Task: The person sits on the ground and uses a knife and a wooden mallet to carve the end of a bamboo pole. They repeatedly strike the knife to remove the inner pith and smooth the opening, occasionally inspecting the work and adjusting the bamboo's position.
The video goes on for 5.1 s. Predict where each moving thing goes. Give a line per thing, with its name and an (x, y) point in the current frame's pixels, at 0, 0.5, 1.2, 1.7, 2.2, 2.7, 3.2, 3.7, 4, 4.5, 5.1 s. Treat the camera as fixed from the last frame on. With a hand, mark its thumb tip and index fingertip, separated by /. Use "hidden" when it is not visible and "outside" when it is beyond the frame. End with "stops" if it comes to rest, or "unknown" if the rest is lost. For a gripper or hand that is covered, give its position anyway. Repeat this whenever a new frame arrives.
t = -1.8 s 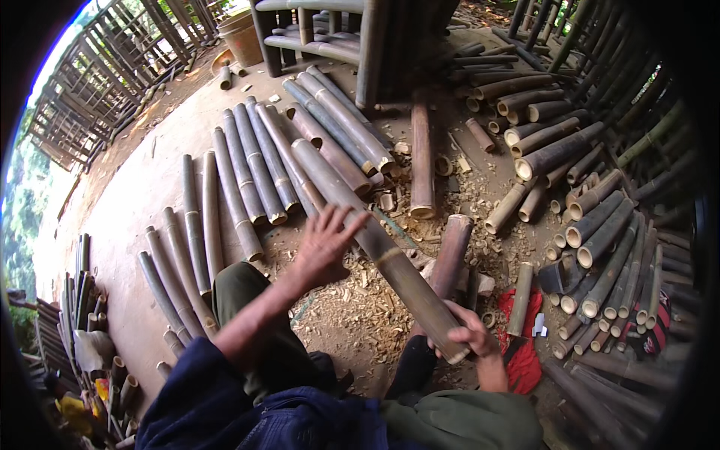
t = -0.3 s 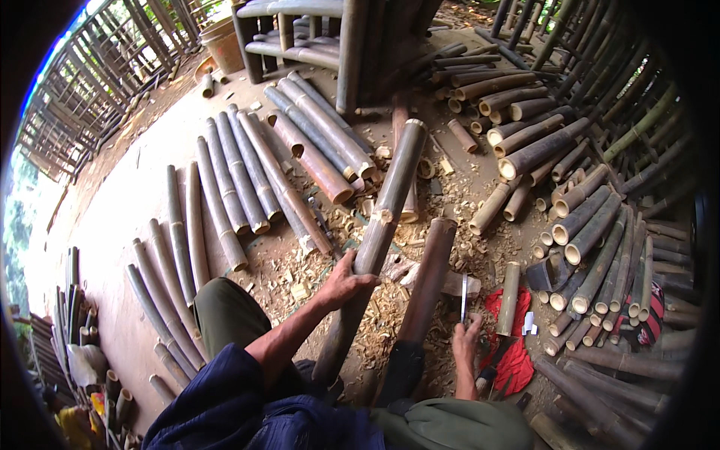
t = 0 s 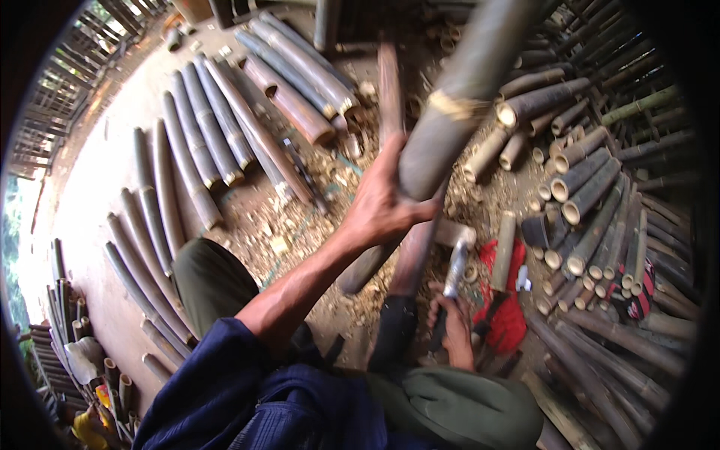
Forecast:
long gray-brown bamboo pole: (419, 174) (531, 302) (516, 274) (518, 271) (282, 138) (241, 213) stops
knife with a dark handle: (451, 287) (473, 269) (455, 238) (460, 255) (463, 270) (466, 284) (357, 191) (348, 177) (365, 166) (393, 200) (399, 205)
pale frayed bamboo mallet: hidden hidden hidden hidden hidden hidden (424, 366) (424, 366) (435, 334) (467, 316) (506, 263)
left hand: (438, 209)/(417, 149) (555, 334)/(577, 290) (553, 284)/(561, 253) (551, 282)/(559, 251) (326, 133)/(294, 132) (318, 200)/(298, 166) (348, 216)/(341, 226) (348, 197)/(352, 211) (365, 195)/(362, 205) (384, 202)/(363, 195) (393, 210)/(367, 199)
right hand: (439, 296)/(434, 286) (449, 291)/(467, 270) (444, 262)/(447, 249) (469, 258)/(470, 254) (505, 275)/(505, 280) (468, 271)/(464, 269) (464, 317)/(473, 320) (434, 381)/(449, 376) (424, 362)/(452, 351) (443, 354)/(457, 337) (496, 313)/(495, 282)

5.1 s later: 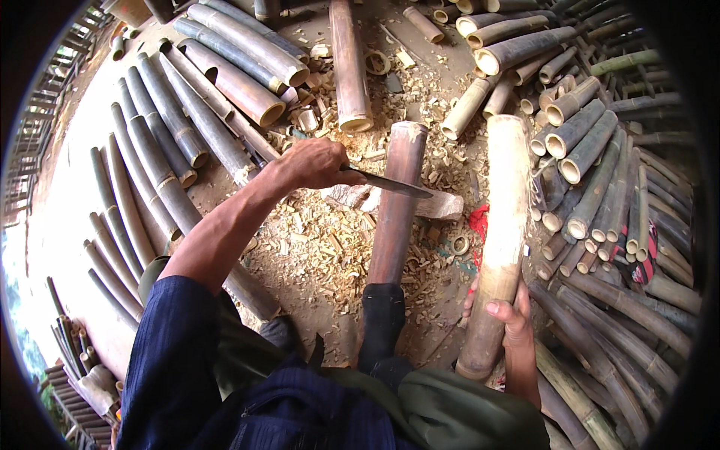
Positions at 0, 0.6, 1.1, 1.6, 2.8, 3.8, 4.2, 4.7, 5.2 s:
knife with a dark handle: (369, 179) (368, 177) (368, 177) (363, 179) (365, 183) (353, 233) (355, 230) (350, 230) (346, 224)
pale frayed bamboo mallet: (502, 245) (449, 185) (428, 193) (416, 197) (517, 221) (476, 225) (445, 257) (417, 314) (421, 267)
left hand: (362, 185)/(332, 176) (365, 187)/(334, 176) (365, 189)/(334, 181) (361, 192)/(338, 186) (345, 182)/(327, 180) (331, 235)/(319, 228) (325, 224)/(318, 227) (318, 221)/(312, 223) (314, 218)/(313, 221)
right hand: (492, 304)/(490, 262) (463, 228)/(484, 190) (445, 212)/(461, 173) (432, 238)/(446, 194) (504, 276)/(493, 231) (467, 272)/(475, 240) (471, 260)/(467, 236) (451, 272)/(447, 256) (454, 261)/(450, 240)

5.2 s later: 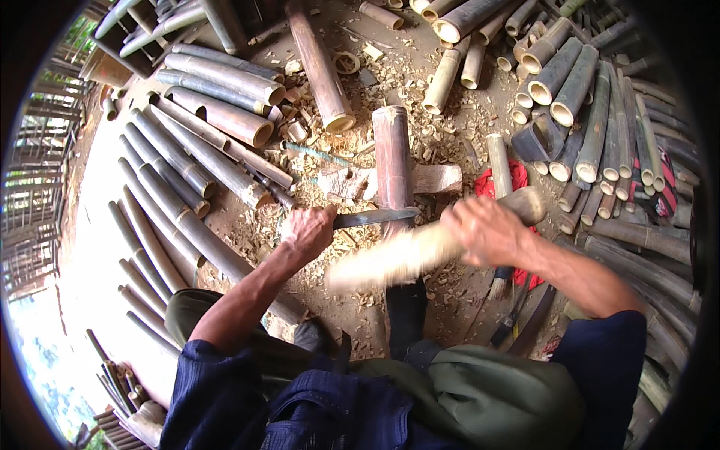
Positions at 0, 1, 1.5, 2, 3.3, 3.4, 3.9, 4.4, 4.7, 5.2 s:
knife with a dark handle: (358, 218) (363, 211) (372, 251) (365, 168) (373, 174) (369, 177) (361, 179) (361, 220) (361, 216) (361, 211)
pale frayed bamboo mallet: (433, 244) (430, 281) (495, 141) (499, 164) (446, 108) (425, 183) (411, 179) (471, 159) (407, 213) (459, 211)
left hand: (326, 219)/(326, 221) (327, 216)/(326, 212) (356, 253)/(346, 246) (359, 174)/(330, 179) (362, 186)/(343, 181) (365, 189)/(346, 186) (357, 189)/(340, 184) (348, 228)/(334, 220) (334, 212)/(328, 215) (331, 211)/(328, 214)
right hand: (468, 233)/(459, 212) (463, 241)/(450, 223) (498, 204)/(508, 157) (496, 210)/(495, 176) (439, 173)/(449, 133) (435, 208)/(443, 174) (425, 218)/(433, 176) (467, 195)/(470, 160) (456, 239)/(450, 192) (483, 222)/(470, 190)

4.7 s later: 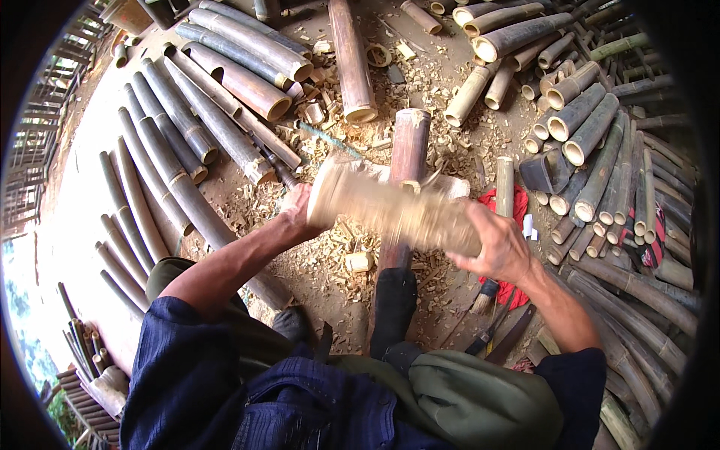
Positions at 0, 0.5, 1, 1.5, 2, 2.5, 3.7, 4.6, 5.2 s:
knife with a dark handle: (365, 211) (365, 206) (367, 206) (363, 201) (358, 144) (361, 170) (361, 177) (382, 177) (379, 178)
pale frayed bamboo mallet: (416, 217) (462, 223) (440, 264) (427, 252) (484, 160) (487, 184) (436, 194) (494, 232) (496, 250)
left hand: (339, 202)/(332, 203) (336, 200)/(332, 203) (336, 200)/(333, 198) (334, 194)/(332, 193) (354, 181)/(345, 182) (353, 173)/(327, 170) (349, 186)/(321, 181) (374, 185)/(350, 181) (372, 187)/(344, 179)
right hand: (458, 251)/(463, 206) (482, 238)/(476, 206) (470, 241)/(458, 215) (461, 236)/(451, 210) (491, 215)/(503, 177) (477, 222)/(498, 172) (436, 219)/(442, 167) (482, 264)/(505, 223) (486, 276)/(503, 235)

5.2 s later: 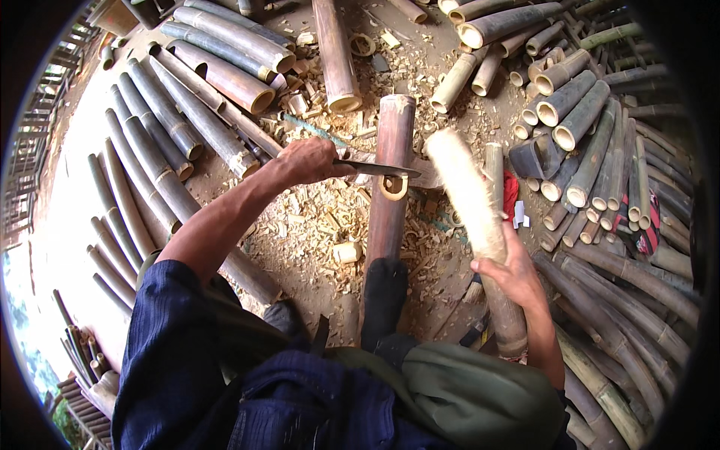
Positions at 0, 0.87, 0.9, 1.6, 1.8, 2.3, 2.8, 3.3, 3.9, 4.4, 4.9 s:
knife with a dark handle: (360, 166) (336, 196) (336, 196) (334, 193) (334, 193) (312, 182) (340, 162) (340, 164) (324, 215) (366, 171) (358, 199)
pale frayed bamboo mallet: (484, 234) (446, 184) (438, 187) (427, 201) (407, 241) (426, 185) (465, 165) (424, 200) (439, 187) (491, 214) (458, 245)
left hand: (353, 176)/(324, 169) (312, 195)/(302, 193) (312, 194)/(301, 193) (302, 190)/(299, 191) (300, 189)/(298, 188) (303, 181)/(300, 181) (330, 169)/(302, 168) (331, 171)/(302, 168) (327, 214)/(297, 205) (358, 178)/(334, 176) (327, 191)/(320, 193)
right hand: (474, 261)/(491, 219) (448, 226)/(462, 185) (447, 229)/(458, 185) (444, 219)/(422, 183) (438, 231)/(413, 195) (443, 190)/(429, 157) (448, 194)/(468, 160) (420, 224)/(431, 179) (433, 222)/(444, 168) (480, 241)/(500, 206) (484, 258)/(491, 213)

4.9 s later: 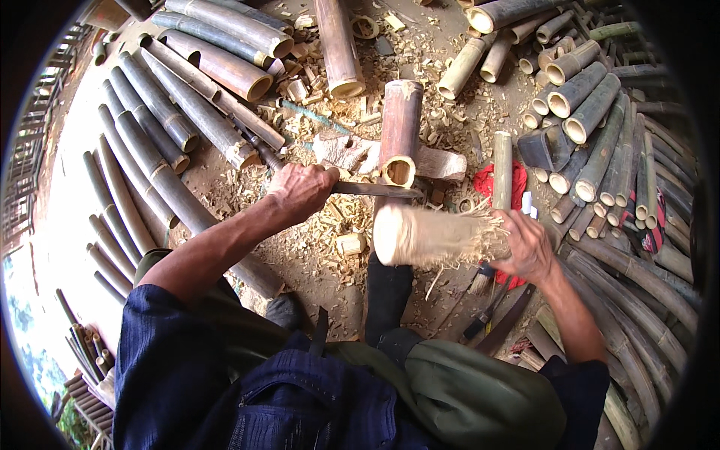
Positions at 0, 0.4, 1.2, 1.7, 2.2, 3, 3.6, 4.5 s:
knife with a dark handle: (359, 189) (357, 184) (356, 180) (360, 161) (364, 158) (346, 172) (324, 171) (370, 143)
pale frayed bamboo mallet: (464, 237) (489, 215) (489, 234) (503, 198) (492, 213) (480, 227) (442, 194) (447, 263)
left hand: (326, 182)/(319, 183) (321, 181)/(317, 180) (317, 178)/(315, 174) (339, 174)/(327, 177) (356, 168)/(330, 164) (344, 186)/(322, 175) (310, 176)/(302, 174) (358, 183)/(354, 149)
right hand: (489, 250)/(498, 205) (502, 247)/(499, 200) (512, 240)/(513, 200) (516, 232)/(530, 196) (477, 246)/(499, 207) (470, 255)/(487, 217) (456, 219)/(457, 176) (429, 299)/(458, 277)

